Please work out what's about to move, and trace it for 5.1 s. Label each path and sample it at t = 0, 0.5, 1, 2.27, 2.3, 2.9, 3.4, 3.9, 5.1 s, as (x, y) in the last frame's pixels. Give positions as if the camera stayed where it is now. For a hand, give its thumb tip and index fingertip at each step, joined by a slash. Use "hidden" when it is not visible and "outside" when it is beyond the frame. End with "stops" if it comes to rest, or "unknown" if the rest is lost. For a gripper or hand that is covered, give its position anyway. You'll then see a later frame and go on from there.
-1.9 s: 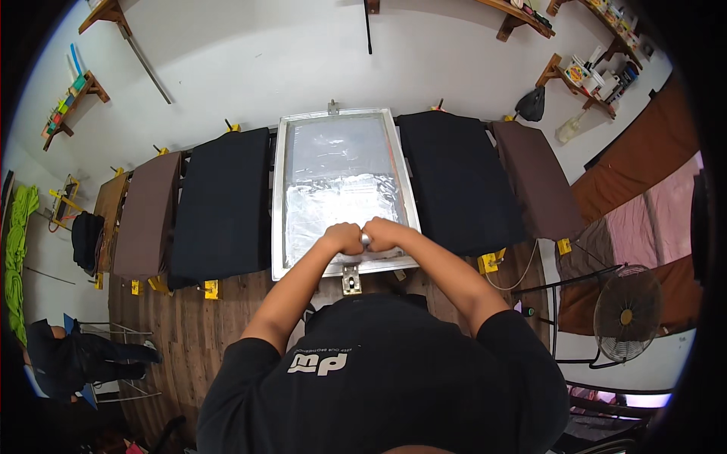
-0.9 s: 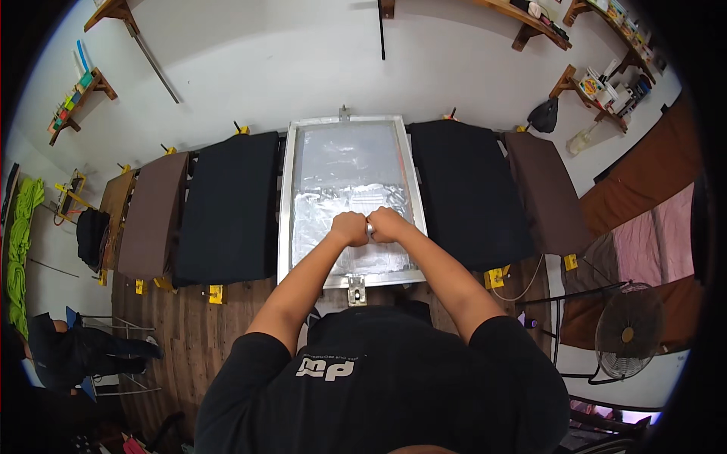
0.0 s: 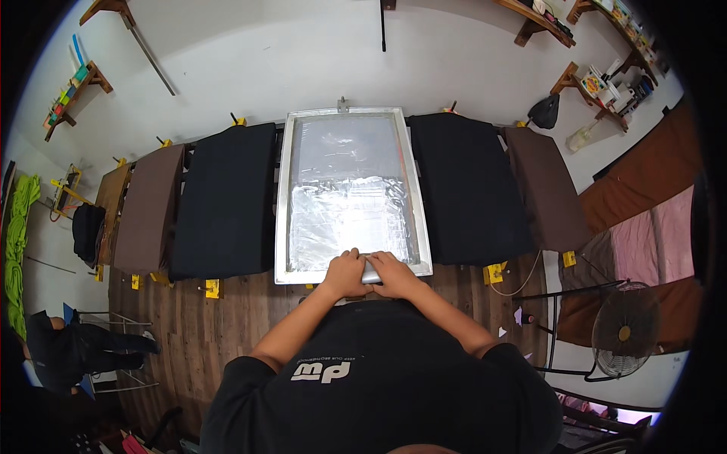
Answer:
aluminum screen printing frame: (349, 188) (348, 188) (349, 173) (229, 188) (226, 188) (216, 197) (220, 198) (228, 199) (228, 198)
metal-handled squeegee: (369, 270) (371, 269) (368, 264) (234, 273) (232, 272) (222, 278) (227, 276) stops
left hand: (369, 285)/(361, 262) (278, 239)/(271, 244) (257, 224)/(269, 240) (167, 232)/(180, 235) (166, 232)/(179, 235) (167, 236)/(179, 241) (172, 236)/(184, 246) (181, 238)/(193, 246) (184, 241)/(194, 251)
right hand: (376, 285)/(372, 259) (426, 235)/(427, 239) (434, 221)/(430, 237) (291, 237)/(296, 254) (288, 238)/(294, 254) (273, 247)/(282, 260) (279, 244)/(288, 258) (284, 243)/(293, 254) (285, 246)/(292, 256)

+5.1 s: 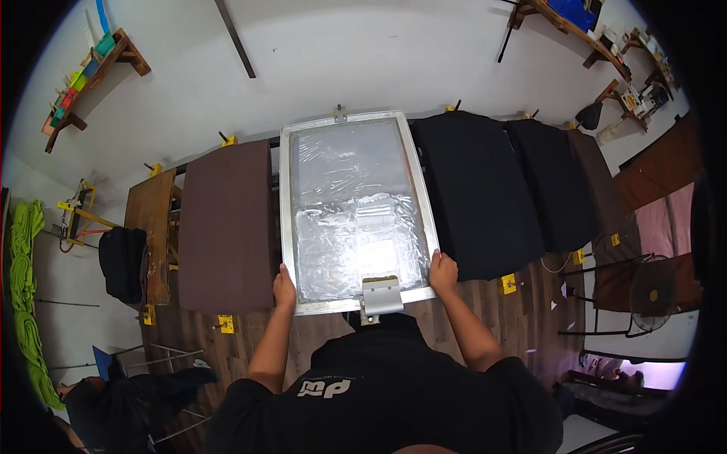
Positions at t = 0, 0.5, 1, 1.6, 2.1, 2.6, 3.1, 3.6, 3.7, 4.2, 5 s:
metal-handled squeegee: (382, 296) (380, 295) (380, 295) (374, 287) (368, 236) (374, 269) (377, 284) (375, 276) (375, 284) (369, 246) (371, 259)
left hand: (281, 265)/(290, 276) (279, 264)/(286, 278) (306, 282)/(298, 280) (375, 294)/(369, 280) (365, 247)/(363, 239) (372, 277)/(364, 272) (379, 285)/(371, 278) (378, 281)/(370, 267) (378, 289)/(370, 279) (368, 254)/(364, 245) (371, 267)/(366, 257)
right hand: (437, 251)/(438, 262) (435, 250)/(433, 262) (425, 275)/(433, 262) (381, 292)/(379, 279) (377, 246)/(375, 238) (385, 275)/(384, 270) (385, 286)/(384, 279) (378, 283)/(378, 268) (383, 288)/(381, 278) (378, 253)/(377, 246) (380, 264)/(378, 258)

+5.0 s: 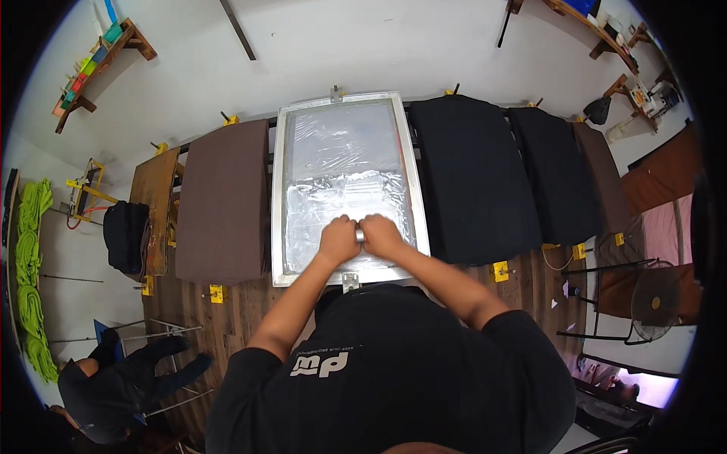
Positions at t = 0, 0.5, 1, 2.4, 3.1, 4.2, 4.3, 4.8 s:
metal-handled squeegee: (359, 235) (356, 218) (362, 256) (362, 256) (362, 252) (364, 249) (362, 235) (362, 254)
left hand: (357, 242)/(353, 233) (353, 227)/(349, 222) (358, 263)/(355, 256) (359, 265)/(356, 254) (358, 260)/(355, 251) (355, 258)/(354, 250) (354, 244)/(355, 236) (356, 257)/(355, 248)
right hand: (367, 240)/(365, 234) (364, 227)/(364, 222) (371, 261)/(370, 256) (370, 262)/(369, 256) (371, 258)/(370, 251) (373, 256)/(372, 251) (372, 242)/(371, 238) (368, 254)/(367, 248)

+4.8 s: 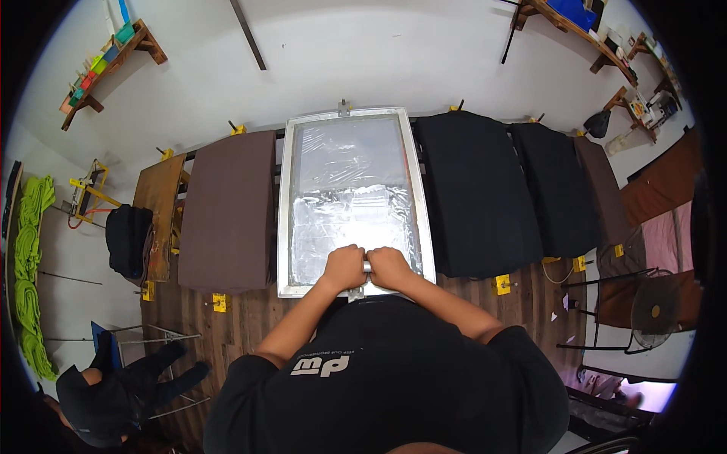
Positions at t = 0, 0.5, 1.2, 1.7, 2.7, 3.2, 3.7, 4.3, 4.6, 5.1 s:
metal-handled squeegee: (367, 266) (363, 237) (368, 229) (370, 237) (370, 250) (369, 240) (372, 250) (364, 271) (367, 242) (371, 252)
left hand: (362, 268)/(361, 260) (359, 242)/(359, 235) (359, 238)/(358, 232) (361, 245)/(360, 240) (361, 256)/(362, 248) (364, 248)/(363, 240) (363, 255)/(359, 251) (360, 275)/(359, 268) (361, 252)/(360, 245) (363, 260)/(361, 253)
right hand: (373, 266)/(372, 260) (372, 241)/(370, 235) (376, 238)/(374, 232) (378, 246)/(377, 241) (378, 255)/(374, 249) (378, 248)/(375, 241) (377, 256)/(376, 250) (373, 275)/(371, 268) (375, 251)/(373, 245) (378, 258)/(374, 250)

